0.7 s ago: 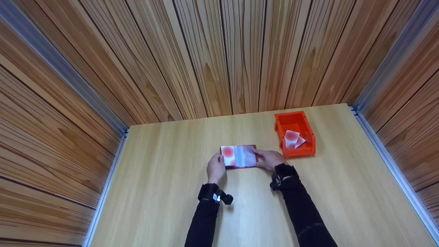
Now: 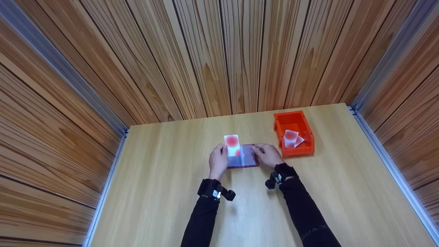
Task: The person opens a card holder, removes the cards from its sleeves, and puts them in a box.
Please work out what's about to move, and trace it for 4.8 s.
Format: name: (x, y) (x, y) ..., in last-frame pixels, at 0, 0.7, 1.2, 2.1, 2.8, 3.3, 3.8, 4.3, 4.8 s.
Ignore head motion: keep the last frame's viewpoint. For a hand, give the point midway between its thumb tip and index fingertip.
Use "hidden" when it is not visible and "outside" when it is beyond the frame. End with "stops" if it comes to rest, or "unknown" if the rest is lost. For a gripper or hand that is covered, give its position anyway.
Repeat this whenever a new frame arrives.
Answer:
white card with red spots: (233, 145) (237, 146) (250, 138) (297, 128) (294, 138) (292, 138) stops
left hand: (230, 150) (235, 150) (233, 156) (233, 160) stops
right hand: (255, 149) (248, 149) (261, 141) (305, 133) (304, 143) (302, 144) (302, 140) (262, 144) (254, 156)

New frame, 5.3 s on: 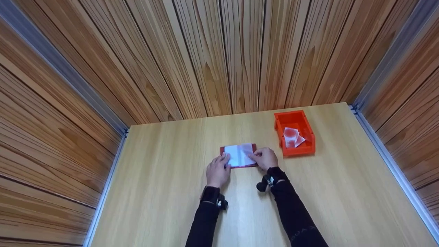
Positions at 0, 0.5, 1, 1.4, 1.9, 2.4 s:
right hand: (254, 158) (252, 154) (239, 157) (238, 158) (242, 157) (265, 151)

